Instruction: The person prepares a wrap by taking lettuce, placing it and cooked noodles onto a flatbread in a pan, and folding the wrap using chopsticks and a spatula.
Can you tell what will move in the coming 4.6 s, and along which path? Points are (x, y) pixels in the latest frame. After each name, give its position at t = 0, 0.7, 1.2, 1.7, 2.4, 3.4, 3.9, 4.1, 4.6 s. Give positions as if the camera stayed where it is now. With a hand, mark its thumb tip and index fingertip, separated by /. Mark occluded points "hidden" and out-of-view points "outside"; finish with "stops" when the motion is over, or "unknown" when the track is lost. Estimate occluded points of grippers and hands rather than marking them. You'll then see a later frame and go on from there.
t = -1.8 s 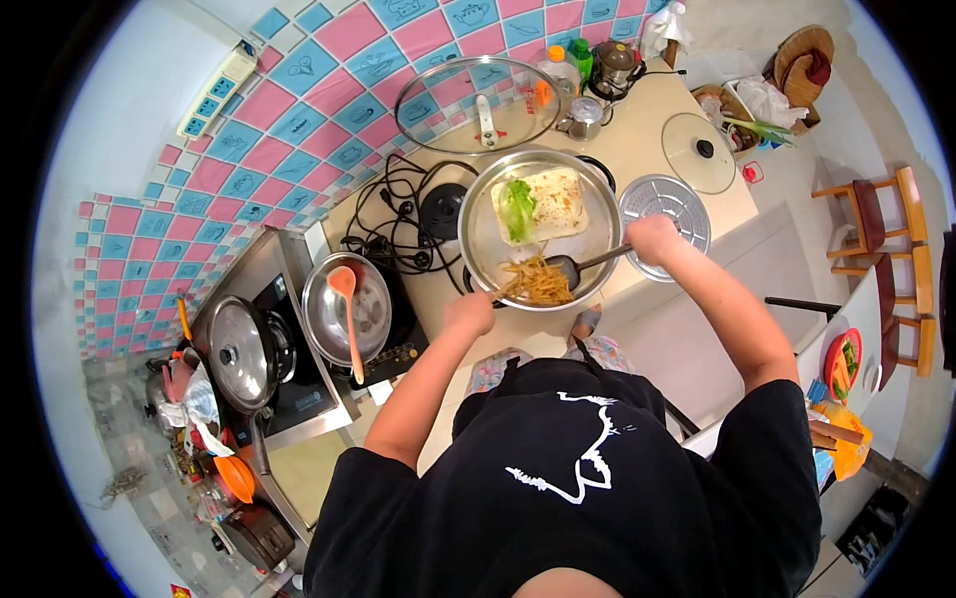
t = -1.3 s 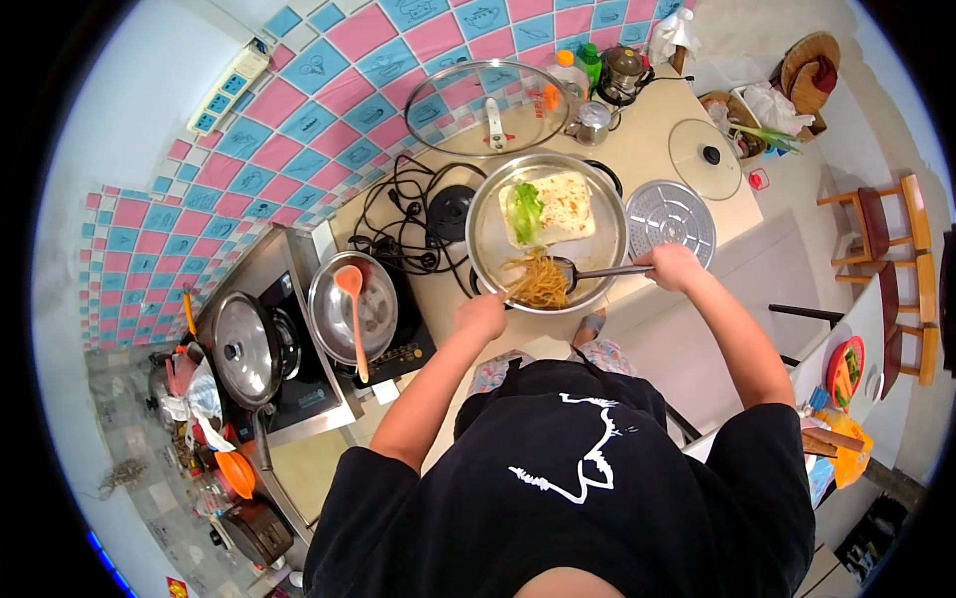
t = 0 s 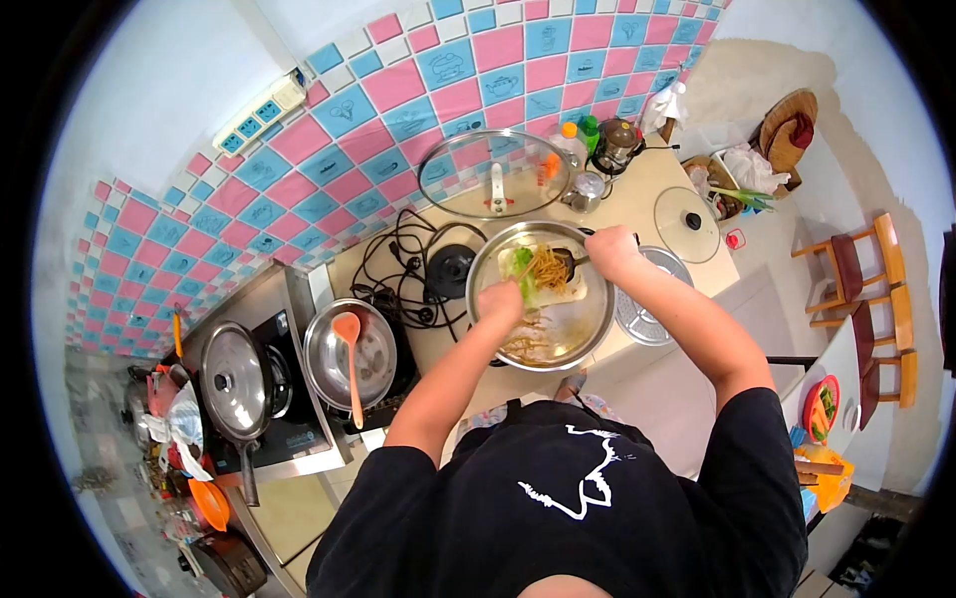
metal spatula: (575, 262) (582, 260) (599, 276) (601, 277) (607, 283) (616, 275) (616, 290) stops
pair of wooden chopsticks: (526, 274) (537, 287) (564, 291) (563, 294) (539, 287) (536, 270) (540, 314) stops
left hand: (512, 291)/(510, 291) (525, 308)/(524, 299) (539, 324)/(549, 298) (534, 328)/(546, 302) (519, 323)/(525, 293) (518, 289)/(523, 274) (521, 338)/(521, 328) (524, 337)/(524, 327) (530, 340)/(530, 330)
right hand: (603, 254)/(602, 254) (624, 255)/(623, 253) (660, 310)/(652, 307) (657, 322)/(647, 314) (660, 327)/(652, 321) (661, 324)/(655, 314) (660, 340)/(653, 323) (657, 343)/(652, 328) (655, 348)/(650, 333)

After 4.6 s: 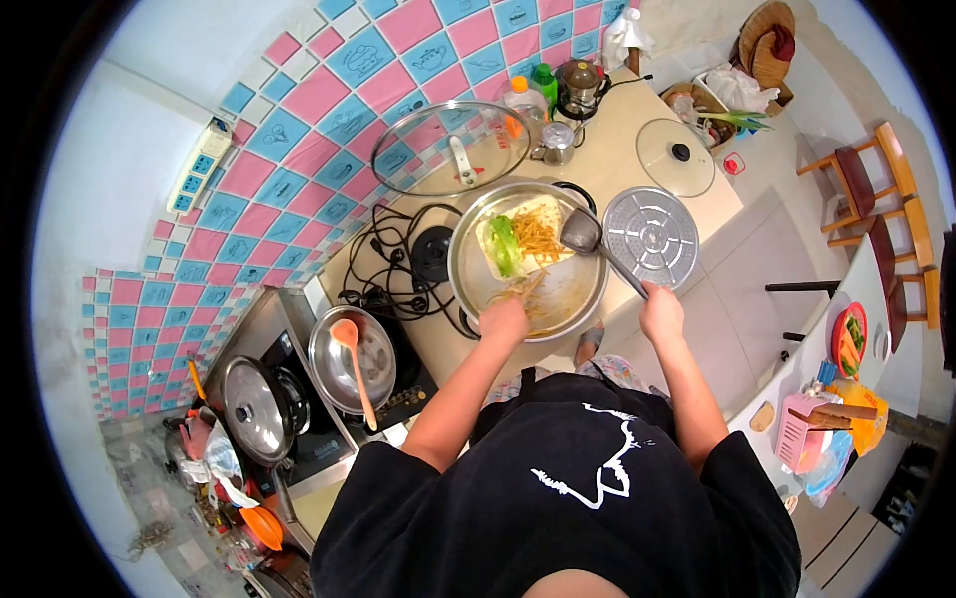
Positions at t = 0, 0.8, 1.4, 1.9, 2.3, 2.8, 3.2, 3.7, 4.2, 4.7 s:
metal spatula: (602, 248) (583, 252) (587, 258) (581, 269) (573, 246) (581, 270) (579, 272) (569, 243) (590, 283) (589, 292)
pair of wooden chopsticks: (530, 287) (528, 265) (525, 293) (528, 291) (512, 269) (523, 293) (525, 292) (507, 266) (492, 300) (505, 318)
left hand: (516, 314)/(516, 303) (517, 296)/(517, 280) (514, 319)/(513, 309) (516, 317)/(515, 307) (505, 306)/(501, 284) (515, 323)/(510, 308) (515, 324)/(512, 305) (499, 306)/(495, 279) (477, 329)/(479, 315) (488, 334)/(495, 327)
right hand: (653, 301)/(646, 285) (642, 296)/(632, 281) (648, 303)/(637, 286) (638, 317)/(629, 300) (635, 305)/(625, 285) (641, 320)/(631, 302) (631, 329)/(624, 309) (626, 304)/(621, 284) (656, 316)/(644, 311) (656, 313)/(646, 309)

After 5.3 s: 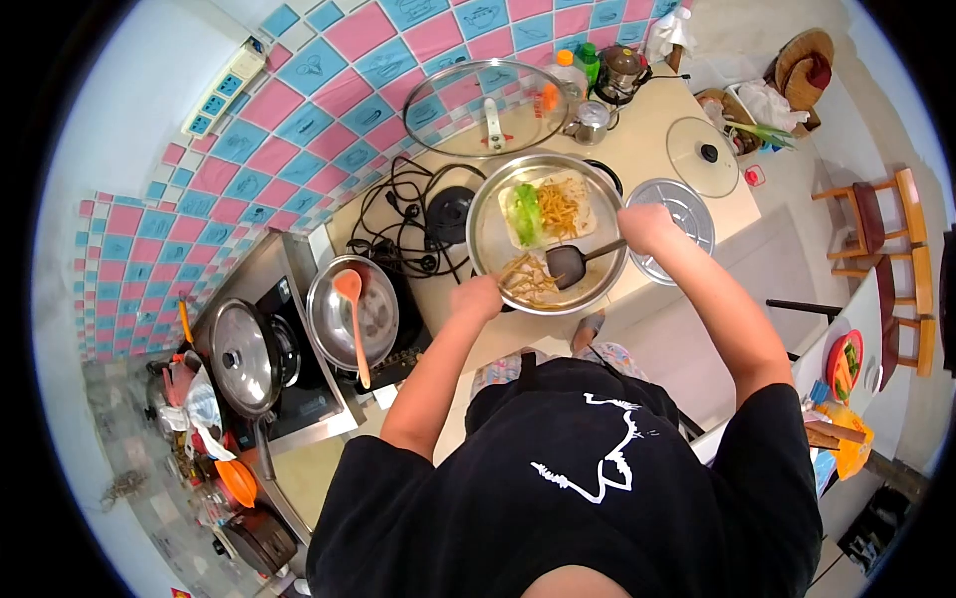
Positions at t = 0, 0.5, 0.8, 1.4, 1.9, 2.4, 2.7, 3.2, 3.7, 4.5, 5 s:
metal spatula: (583, 259) (585, 247) (562, 256) (585, 264) (554, 268) (561, 278) (588, 245) (580, 209) (587, 218) (593, 220) (594, 227)
pair of wooden chopsticks: (509, 271) (494, 270) (498, 278) (496, 289) (510, 298) (517, 294) (541, 259) (549, 232) (545, 226) (529, 233) (541, 229)
left hand: (490, 292)/(495, 283) (474, 299)/(484, 280) (480, 300)/(486, 289) (473, 315)/(475, 310) (500, 330)/(498, 327) (508, 332)/(507, 312) (521, 299)/(523, 275) (533, 273)/(534, 246) (526, 274)/(527, 242) (518, 274)/(518, 244) (529, 267)/(530, 236)
right hand: (639, 239)/(635, 234) (631, 217)/(627, 210) (605, 221)/(599, 214) (645, 238)/(644, 237) (613, 237)/(607, 239) (633, 277)/(620, 270) (668, 260)/(657, 249) (651, 224)/(645, 224) (650, 229)/(646, 228) (662, 232)/(654, 230) (658, 241)/(652, 238)

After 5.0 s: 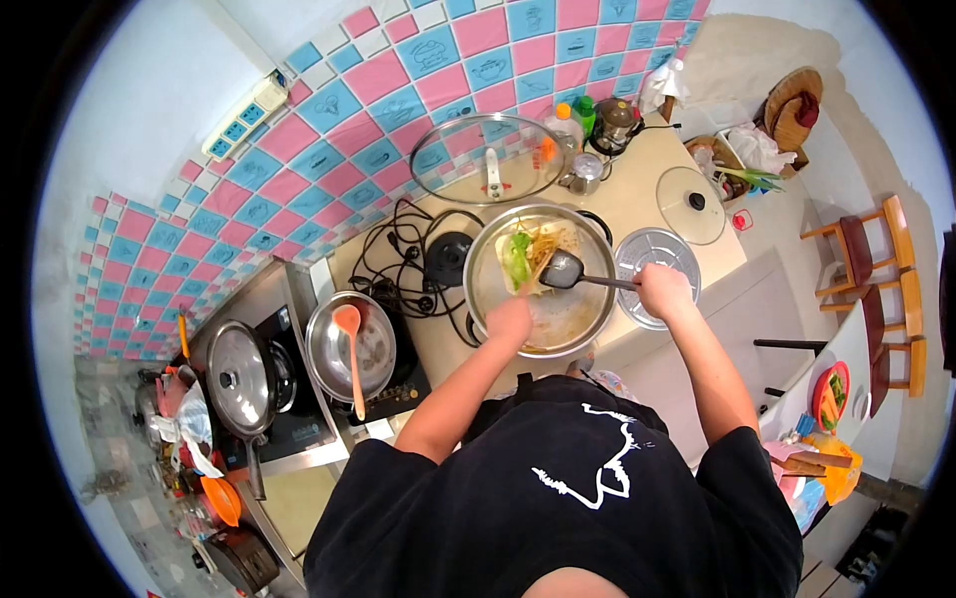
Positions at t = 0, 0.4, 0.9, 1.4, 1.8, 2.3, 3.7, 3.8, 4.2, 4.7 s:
metal spatula: (584, 277) (587, 275) (587, 279) (587, 277) (589, 284) (561, 302) (540, 311) (537, 310) (529, 305) (527, 305)
pair of wooden chopsticks: (535, 277) (529, 283) (528, 273) (535, 287) (518, 281) (481, 323) (475, 343) (475, 345) (485, 360) (490, 362)
left hand: (522, 312)/(524, 283) (515, 318)/(518, 289) (510, 315)/(514, 286) (507, 319)/(515, 300) (498, 316)/(503, 291) (463, 352)/(467, 335) (462, 377)/(462, 360) (462, 379)/(461, 361) (469, 392)/(469, 377) (477, 394)/(475, 378)
right hand: (643, 289)/(638, 287) (645, 290)/(643, 287) (646, 295)/(644, 292) (649, 295)/(644, 292) (655, 301)/(650, 298) (599, 282)/(600, 283) (576, 262)/(572, 261) (575, 262)/(571, 261) (566, 259)/(564, 260) (567, 256)/(559, 261)

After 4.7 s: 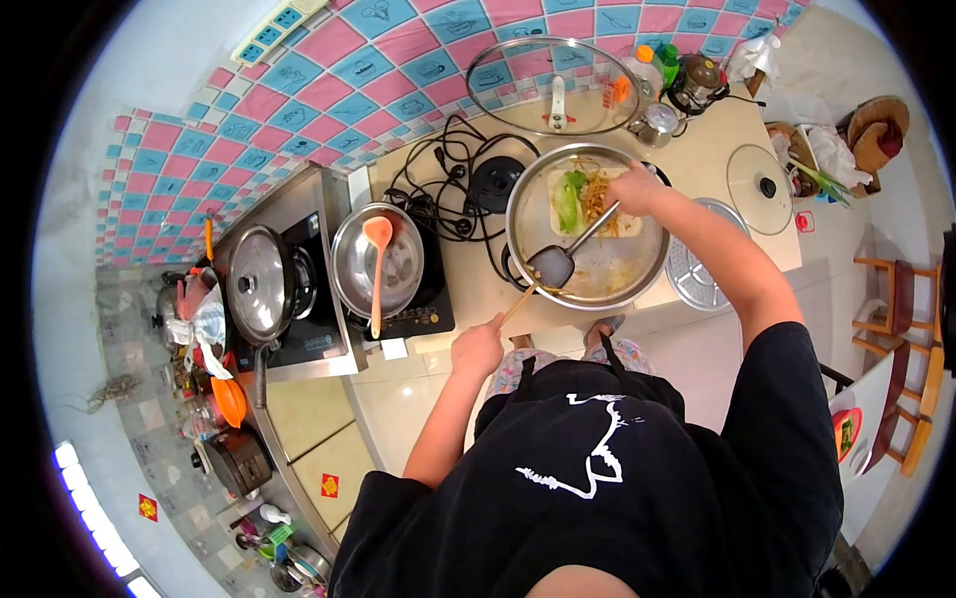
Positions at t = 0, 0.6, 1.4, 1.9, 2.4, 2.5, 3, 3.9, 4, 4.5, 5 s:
metal spatula: (571, 250) (570, 250) (565, 242) (563, 243) (569, 243) (572, 239) (648, 207) (631, 234) (630, 240) (633, 246) (618, 253)
pair of wooden chopsticks: (518, 303) (522, 295) (514, 296) (510, 284) (515, 275) (518, 271) (562, 228) (581, 224) (574, 222) (578, 222) (539, 230)
left hand: (497, 334)/(499, 317) (500, 329)/(503, 309) (496, 330)/(496, 312) (495, 323)/(493, 304) (496, 316)/(496, 296) (499, 313)/(499, 291) (534, 276)/(538, 252) (552, 267)/(564, 237) (548, 265)/(559, 235) (553, 265)/(564, 233) (513, 274)/(522, 245)
right hand: (624, 208)/(613, 210) (630, 217)/(619, 215) (615, 203)/(605, 204) (622, 206)/(610, 206) (635, 216)/(623, 211) (645, 219)/(633, 211) (708, 272)/(702, 250) (684, 298)/(680, 290) (685, 301)/(680, 295) (690, 306)/(683, 295) (691, 307)/(684, 294)

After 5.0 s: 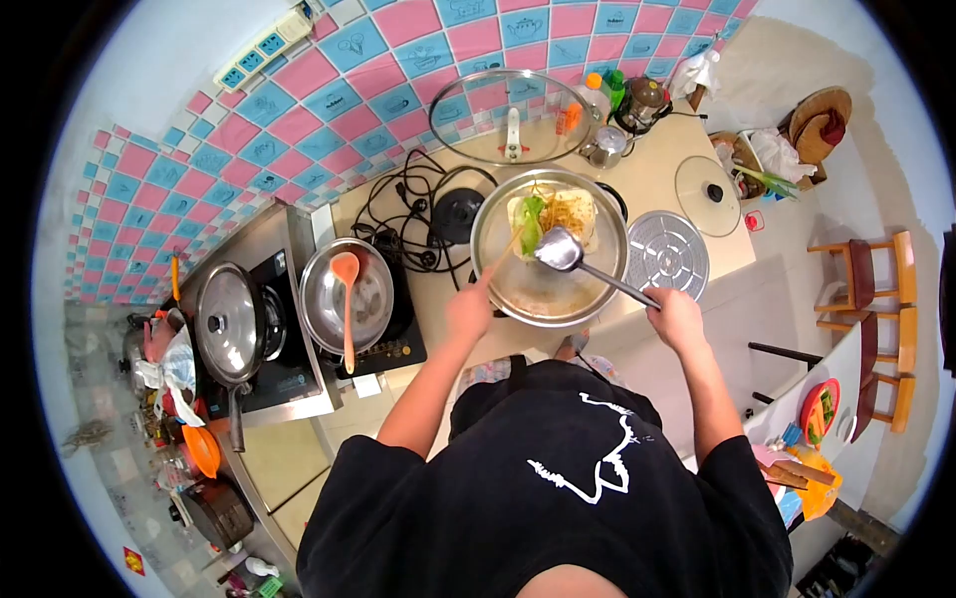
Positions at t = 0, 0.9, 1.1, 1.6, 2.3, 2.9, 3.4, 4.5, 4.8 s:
metal spatula: (583, 266) (536, 280) (534, 276) (532, 275) (541, 272) (590, 248) (600, 240) (623, 245) (666, 253)
pair of wooden chopsticks: (505, 253) (471, 322) (473, 320) (472, 318) (465, 287) (550, 238) (559, 239) (544, 237) (566, 243)
bunch of cooked brown noodles: (560, 215) (560, 215) (560, 215) (560, 215) (560, 215) (560, 215) (562, 221) (570, 223) (578, 222)
left hand: (484, 296)/(490, 269) (454, 362)/(454, 343) (457, 359)/(457, 338) (458, 358)/(457, 337) (456, 337)/(453, 313) (528, 283)/(534, 254) (528, 286)/(535, 254) (527, 283)/(529, 253) (546, 287)/(547, 263)
right hand: (657, 306)/(648, 296) (608, 287)/(599, 276) (607, 282)/(598, 272) (609, 277)/(596, 270) (620, 297)/(610, 285) (640, 316)/(634, 296) (639, 314)/(641, 289) (664, 314)/(661, 293) (669, 323)/(675, 303)

